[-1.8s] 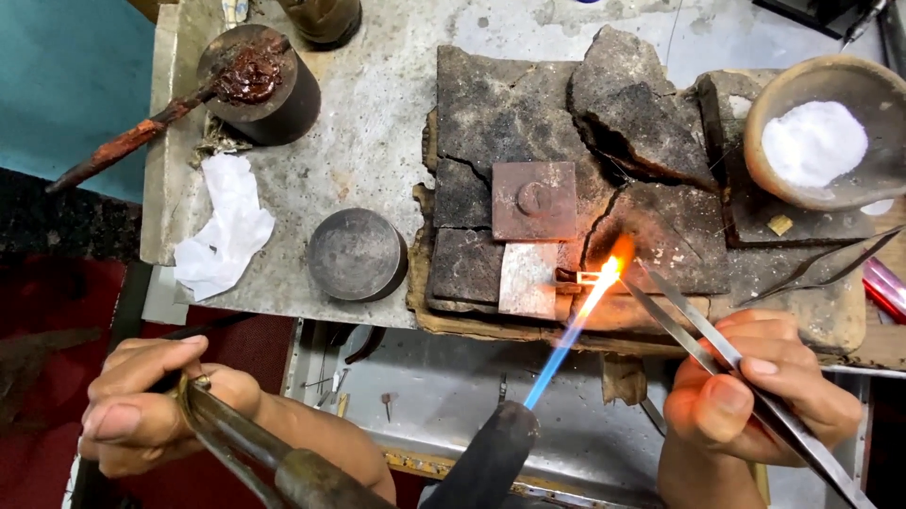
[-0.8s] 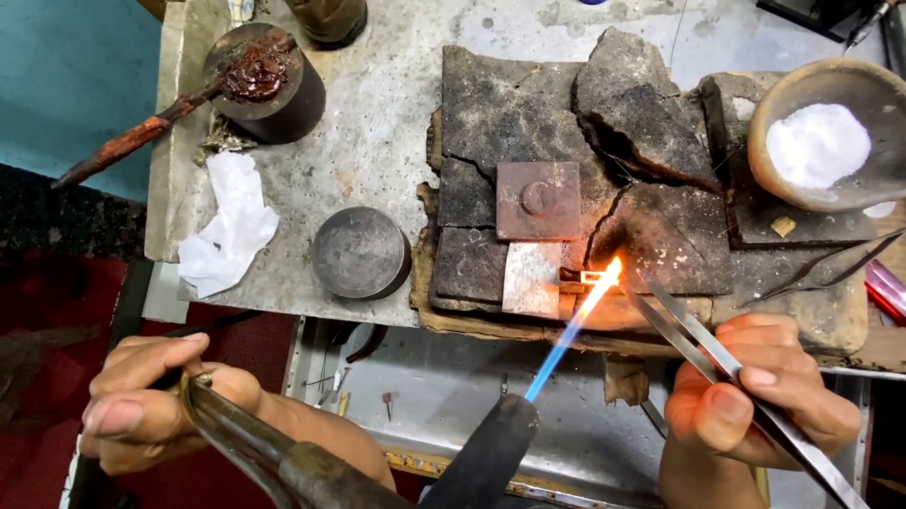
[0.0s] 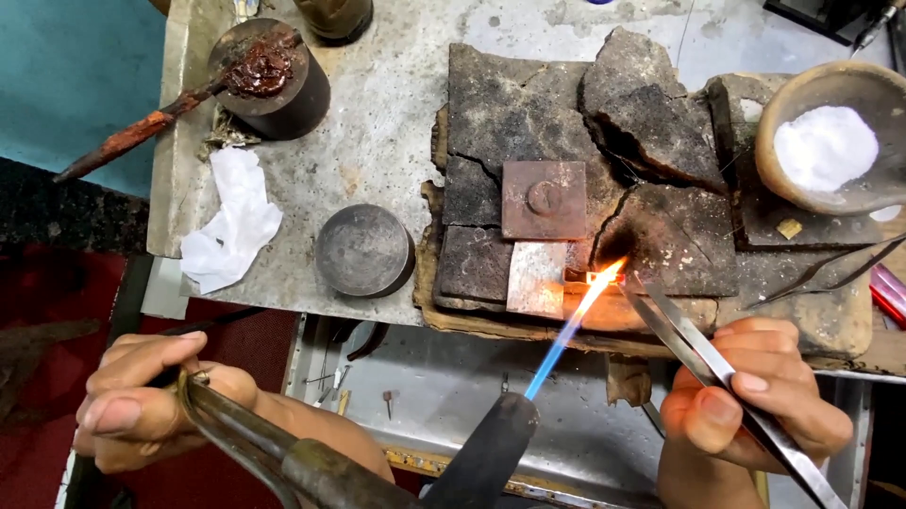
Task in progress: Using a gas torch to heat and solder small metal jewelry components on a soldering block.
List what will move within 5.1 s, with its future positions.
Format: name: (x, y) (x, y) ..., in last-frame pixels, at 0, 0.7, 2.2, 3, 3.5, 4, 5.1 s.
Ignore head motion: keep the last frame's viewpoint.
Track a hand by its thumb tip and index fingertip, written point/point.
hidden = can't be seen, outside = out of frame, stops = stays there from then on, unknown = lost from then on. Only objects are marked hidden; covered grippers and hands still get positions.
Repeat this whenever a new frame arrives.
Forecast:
gas torch with black nozzle: (368, 491) (352, 483) (344, 485) (368, 475) (361, 478) (320, 494) (210, 447)
long steel tweezers: (736, 392) (733, 396) (704, 392) (703, 391) (701, 392) (713, 393) outside
left hand: (94, 403)/(188, 339) (77, 411)/(177, 341) (67, 407)/(170, 338) (78, 396)/(181, 328) (81, 399)/(180, 330) (63, 415)/(168, 342) (67, 395)/(140, 353)
right hand: (729, 387)/(760, 390) (729, 394)/(760, 396) (703, 402)/(735, 394) (700, 400)/(733, 396) (696, 402)/(730, 394) (711, 401)/(744, 397) outside

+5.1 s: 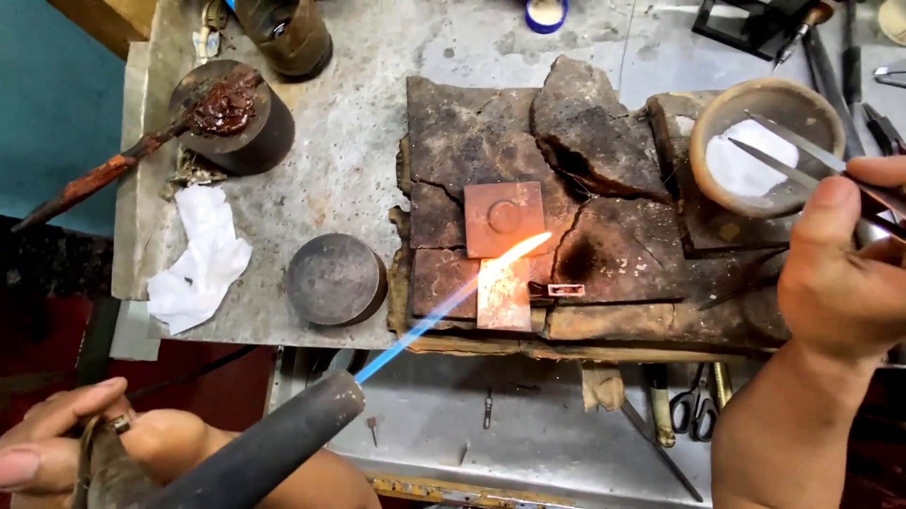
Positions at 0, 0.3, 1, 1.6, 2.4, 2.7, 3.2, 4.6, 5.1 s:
gas torch with black nozzle: (184, 492) (202, 497) outside (329, 485) (339, 490) (339, 493) (326, 492) (349, 498) (331, 506)
long steel tweezers: (847, 184) (841, 176) (770, 370) (686, 371) stops
left hand: (28, 452)/(107, 401) (19, 456)/(116, 396) (12, 469)/(122, 389) (42, 448)/(144, 369) (39, 454)/(147, 367) (40, 456)/(150, 368) (40, 454)/(144, 373) (46, 453)/(152, 367) (41, 459)/(150, 372)
right hand: (846, 184)/(853, 172) (835, 176)/(843, 165) (794, 382)/(775, 376) (684, 367)/(707, 359) (690, 372)/(711, 364) stops

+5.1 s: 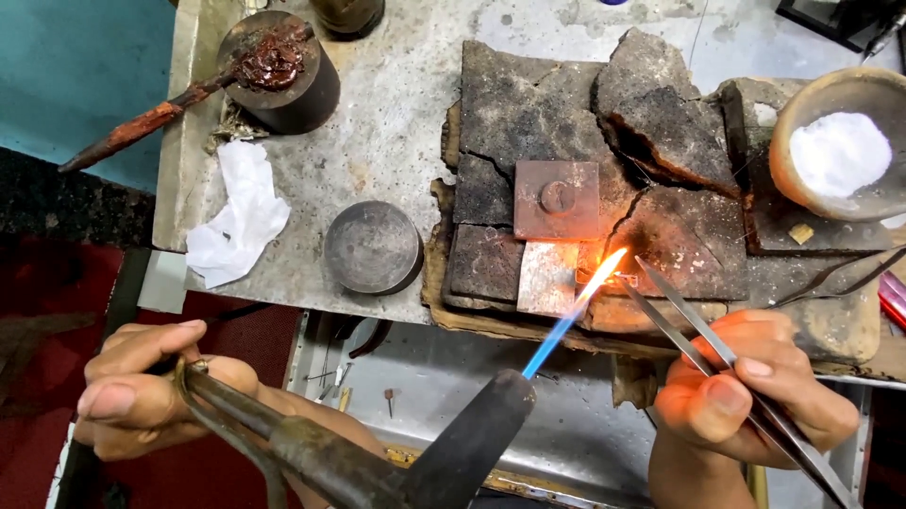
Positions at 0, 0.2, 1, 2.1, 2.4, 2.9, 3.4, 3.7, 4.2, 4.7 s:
gas torch with black nozzle: (357, 472) (349, 474) (349, 468) (393, 453) (378, 457) (380, 461) (383, 459) (381, 458) (358, 459) (354, 462)
long steel tweezers: (736, 380) (726, 376) (727, 379) (752, 388) (741, 385) (730, 383) (743, 387) (735, 387) (713, 383) (706, 385)
left hand: (87, 396)/(189, 323) (83, 398)/(181, 325) (85, 395)/(183, 322) (124, 371)/(215, 306) (112, 377)/(204, 311) (113, 377)/(206, 313) (116, 375)/(208, 310) (115, 373)/(205, 311) (95, 382)/(191, 316) (93, 387)/(189, 317)
right hand: (743, 375)/(766, 375) (730, 377)/(756, 374) (737, 377)/(760, 375) (762, 384)/(779, 384) (751, 378)/(771, 381) (739, 383)/(762, 385) (756, 384)/(773, 387) (744, 385)/(766, 388) (716, 387)/(745, 383) (703, 391)/(734, 387)

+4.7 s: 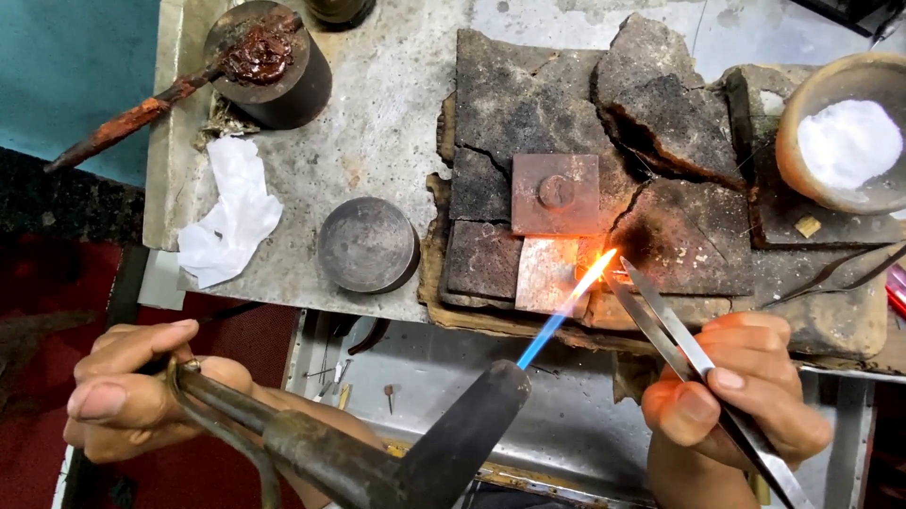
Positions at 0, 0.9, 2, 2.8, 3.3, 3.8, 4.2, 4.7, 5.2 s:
gas torch with black nozzle: (351, 465) (356, 468) (348, 480) (352, 474) (412, 443) (427, 436) stops
long steel tweezers: (711, 386) (716, 388) (713, 385) (733, 393) (753, 394) stops
left hand: (79, 396)/(181, 319) (81, 395)/(184, 320) (75, 404)/(182, 329) (83, 395)/(183, 324) (131, 367)/(220, 309) (139, 364)/(232, 304) stops
right hand: (707, 392)/(739, 388) (716, 393)/(750, 391) (711, 390)/(743, 385) (738, 399)/(766, 392) (754, 393)/(783, 394) stops

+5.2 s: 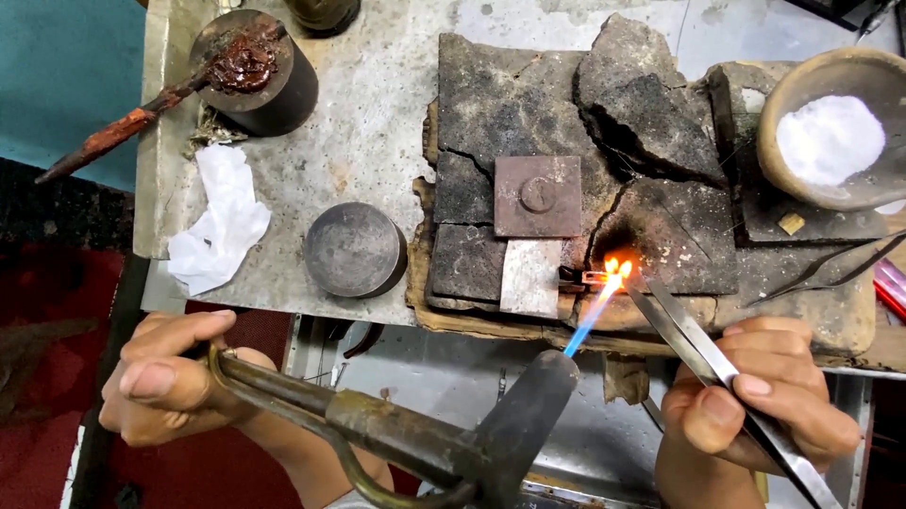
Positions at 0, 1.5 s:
gas torch with black nozzle: (412, 437) (359, 444)
long steel tweezers: (735, 392) (708, 394)
left hand: (122, 374)/(216, 314) (77, 391)/(182, 328)
right hand: (735, 393)/(763, 396) (707, 404)/(743, 398)

